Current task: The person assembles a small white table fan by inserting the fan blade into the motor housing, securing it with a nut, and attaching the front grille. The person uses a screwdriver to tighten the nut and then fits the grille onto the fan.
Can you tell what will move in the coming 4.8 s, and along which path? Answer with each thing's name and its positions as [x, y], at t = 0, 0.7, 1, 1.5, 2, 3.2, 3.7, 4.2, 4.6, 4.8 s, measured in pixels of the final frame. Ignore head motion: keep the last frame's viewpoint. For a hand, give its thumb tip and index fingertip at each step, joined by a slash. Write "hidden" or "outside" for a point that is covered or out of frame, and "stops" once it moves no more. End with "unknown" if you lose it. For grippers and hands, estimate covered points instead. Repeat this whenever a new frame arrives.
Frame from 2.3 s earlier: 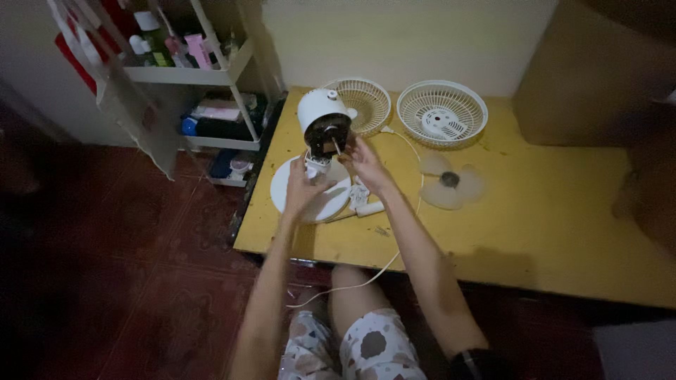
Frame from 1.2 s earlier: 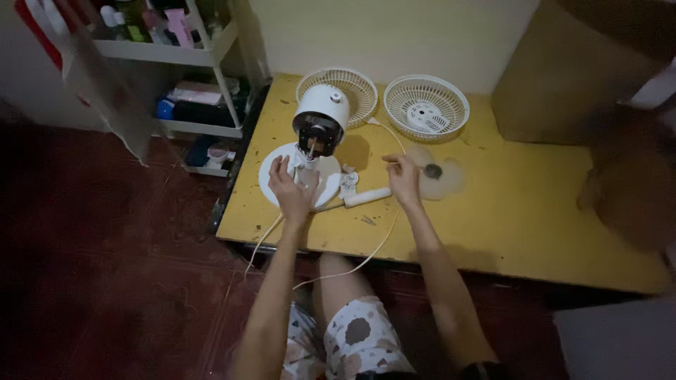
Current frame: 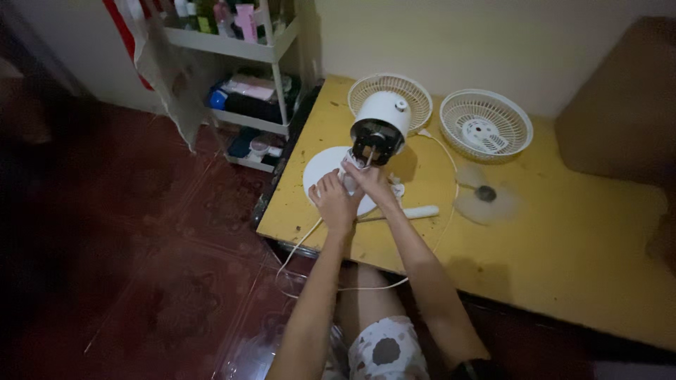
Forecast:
white table fan body with motor and round base: [362, 159] [356, 155] [356, 155] [353, 157] [355, 158] [355, 150] [358, 152] [353, 151] stops
white-handled screwdriver: [410, 214] [410, 214] [410, 214] [410, 214] [410, 214] [412, 211] [436, 148] [365, 137] [365, 127] [368, 123]
left hand: [362, 187]/[337, 171] [360, 186]/[338, 171] [362, 188]/[337, 172] [359, 186]/[336, 173] [362, 186]/[338, 172] [350, 155]/[349, 139] [355, 156]/[352, 129] stops
right hand: [346, 165]/[349, 160] [343, 164]/[353, 159] [356, 176]/[359, 160] [353, 173]/[355, 162] [399, 114]/[380, 106] [428, 216]/[419, 199] [458, 137]/[471, 107] [357, 133]/[373, 111] [355, 121]/[375, 97] [348, 116]/[369, 99]

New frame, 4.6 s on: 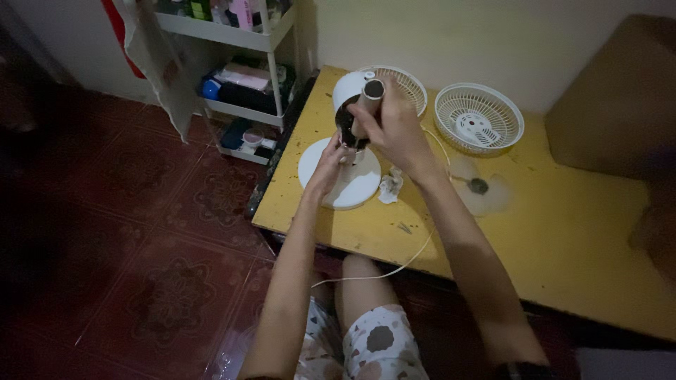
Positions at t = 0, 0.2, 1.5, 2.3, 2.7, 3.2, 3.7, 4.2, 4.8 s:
white-handled screwdriver: [365, 113] [368, 109] [363, 106] [355, 104] [378, 100] [528, 128] [429, 184] [416, 186] [429, 184]
left hand: [350, 149]/[347, 127] [350, 149]/[345, 124] [351, 157]/[352, 133] [369, 161]/[358, 135] [367, 159]/[355, 133] [367, 166]/[350, 133] [370, 161]/[354, 134] [371, 150]/[353, 141] [368, 163]/[360, 148]
right hand: [353, 109]/[373, 86] [346, 104]/[367, 88] [370, 73]/[358, 78] [329, 84]/[340, 80] [363, 66]/[375, 78] [602, 127]/[588, 114] [442, 183]/[451, 180] [422, 204]/[427, 193] [387, 170]/[396, 152]

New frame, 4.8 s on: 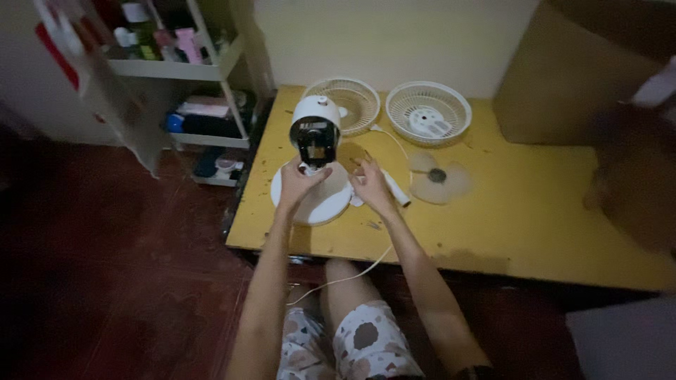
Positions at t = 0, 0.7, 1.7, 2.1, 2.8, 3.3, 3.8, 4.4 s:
translucent three-blade fan propeller: [436, 175] [436, 175] [352, 164] [333, 171] [439, 182] stops
white rear fan grille with slotted hub: [428, 115] [428, 115] [428, 115] [428, 115] [428, 115] [430, 119] [450, 94] [400, 173]
left hand: [328, 171]/[320, 158] [292, 151]/[309, 143] [276, 165]/[279, 155] [312, 187]/[303, 167] [302, 189]/[295, 181] [304, 192]/[297, 184] [306, 194]/[297, 183] [341, 186]/[312, 159]
right hand: [351, 175]/[357, 157] [342, 174]/[347, 143] [389, 173]/[387, 164] [372, 179]/[370, 171] [433, 208]/[428, 193] [439, 138]/[446, 138] [510, 97]/[514, 81] [459, 132]/[457, 119]

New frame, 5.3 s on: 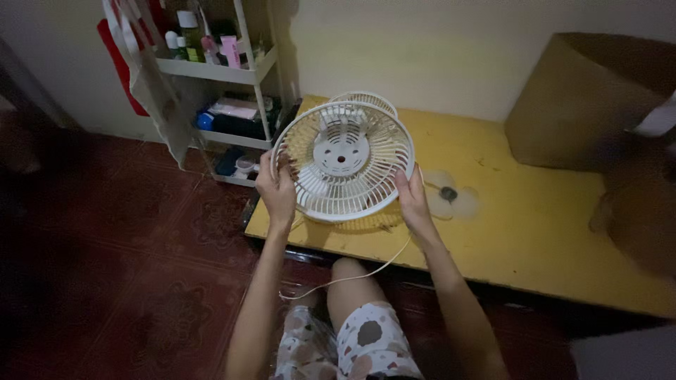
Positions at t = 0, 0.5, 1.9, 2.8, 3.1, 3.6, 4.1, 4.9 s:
white rear fan grille with slotted hub: [342, 158] [342, 152] [340, 146] [332, 159] [337, 155] [341, 148] [342, 157] [375, 163]
left hand: [283, 156]/[283, 147] [288, 147]/[288, 140] [288, 144]/[289, 141] [275, 149]/[279, 151] [280, 148]/[284, 150] [284, 161]/[295, 154] [326, 188]/[326, 176] [340, 183]/[317, 164]
right hand: [400, 173]/[398, 155] [395, 167]/[394, 151] [396, 164]/[392, 150] [377, 180]/[377, 170] [383, 174]/[383, 166] [390, 163]/[388, 156] [389, 160]/[388, 152] [398, 143]/[399, 135]

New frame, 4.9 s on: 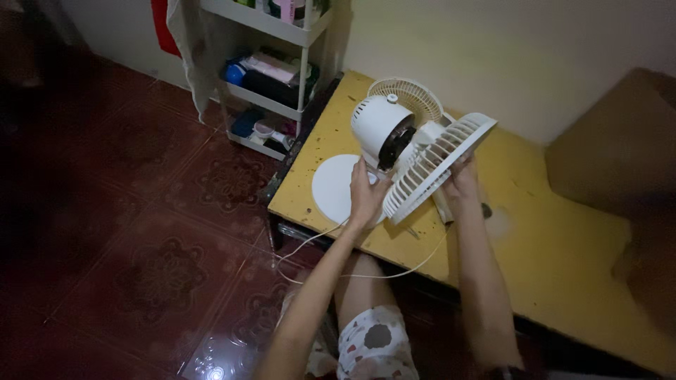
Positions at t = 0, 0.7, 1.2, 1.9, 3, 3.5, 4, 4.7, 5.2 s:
white rear fan grille with slotted hub: [433, 165] [451, 168] [432, 162] [408, 159] [397, 149] [412, 190] [426, 190] [415, 155] [410, 153]
left hand: [390, 178]/[367, 152] [380, 151]/[349, 118] [364, 148]/[344, 118] [370, 191]/[376, 145] [361, 164]/[365, 134] [405, 197]/[385, 146] [368, 174]/[367, 169] [376, 182]/[373, 171] [378, 177]/[371, 164]
right hand: [453, 146]/[454, 138] [438, 137]/[433, 132] [451, 143]/[453, 133] [437, 151]/[443, 140] [427, 148]/[422, 144] [467, 161]/[467, 146] [485, 194]/[530, 143] [460, 158]/[465, 143] [451, 152]/[452, 138]

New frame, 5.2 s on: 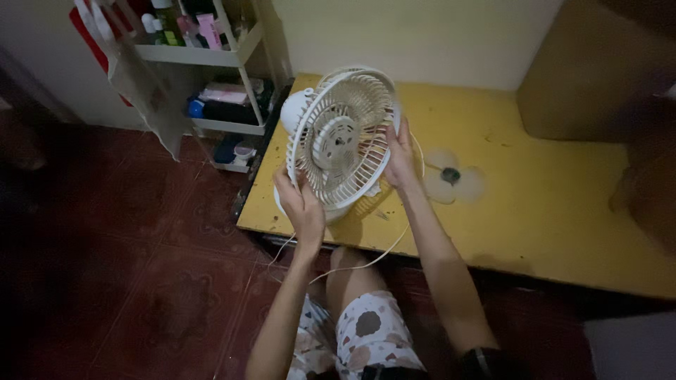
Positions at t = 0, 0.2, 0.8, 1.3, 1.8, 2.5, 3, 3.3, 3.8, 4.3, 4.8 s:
white table fan body with motor and round base: [311, 152] [311, 152] [306, 154] [304, 154] [304, 158] [312, 155] [310, 152] [330, 139] [329, 138] [330, 141] [331, 144]
white rear fan grille with slotted hub: [341, 139] [340, 138] [357, 133] [383, 125] [384, 134] [366, 134] [341, 145] [346, 140] [348, 130] [344, 129] [336, 123]
left hand: [301, 172]/[295, 161] [315, 176]/[293, 155] [302, 131]/[279, 110] [311, 137]/[280, 114] [335, 177]/[278, 133] [357, 192]/[304, 153] [276, 109]/[306, 105] [298, 114]/[320, 109] [298, 107]/[315, 103] [302, 111]/[313, 105] [308, 140]/[301, 129]
right hand: [390, 127]/[390, 113] [384, 119]/[383, 105] [388, 107]/[383, 98] [379, 109]/[368, 109] [377, 111]/[364, 112] [378, 108]/[379, 99] [360, 125]/[367, 115] [379, 141]/[394, 127] [377, 142]/[387, 133] [376, 134]/[387, 127] [372, 129]/[382, 123]

